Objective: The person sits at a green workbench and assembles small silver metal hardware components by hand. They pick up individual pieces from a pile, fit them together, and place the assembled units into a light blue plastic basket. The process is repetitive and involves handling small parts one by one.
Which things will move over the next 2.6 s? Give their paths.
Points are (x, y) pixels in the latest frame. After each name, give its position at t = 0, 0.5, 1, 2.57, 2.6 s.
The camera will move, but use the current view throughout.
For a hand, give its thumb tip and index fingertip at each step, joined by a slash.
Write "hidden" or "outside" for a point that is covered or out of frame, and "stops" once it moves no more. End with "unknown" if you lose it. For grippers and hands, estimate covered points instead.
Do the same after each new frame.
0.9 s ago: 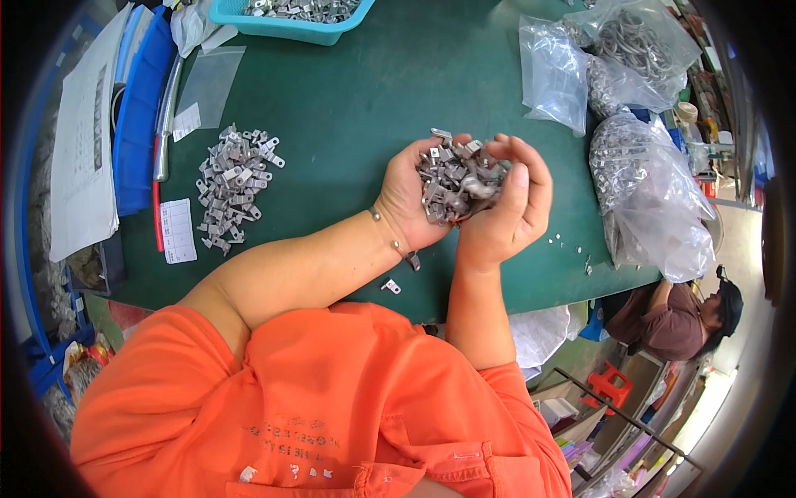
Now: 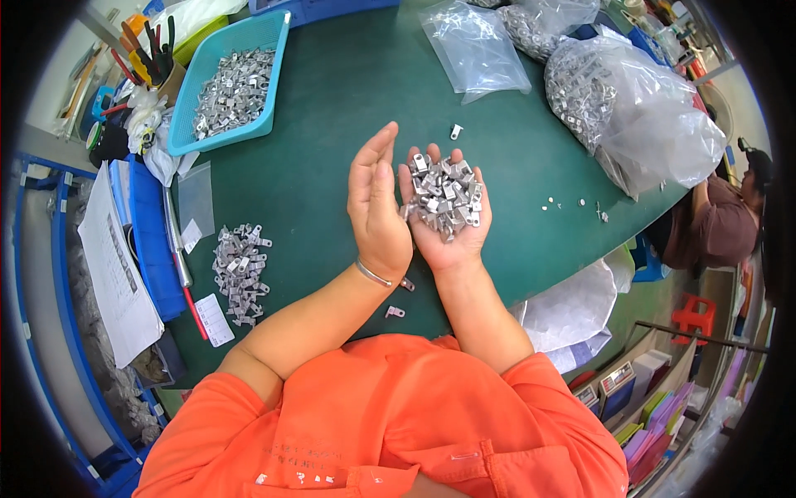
handful of small silver metal brackets: (444, 194) (470, 202) (500, 207) (446, 200) (449, 197)
left hand: (378, 163)/(388, 132) (302, 184)/(313, 164) (414, 268)/(396, 187) (402, 171)/(410, 131) (388, 166)/(399, 131)
right hand: (477, 169)/(459, 151) (506, 176)/(492, 159) (532, 190)/(524, 174) (479, 181)/(466, 162) (482, 180)/(471, 161)

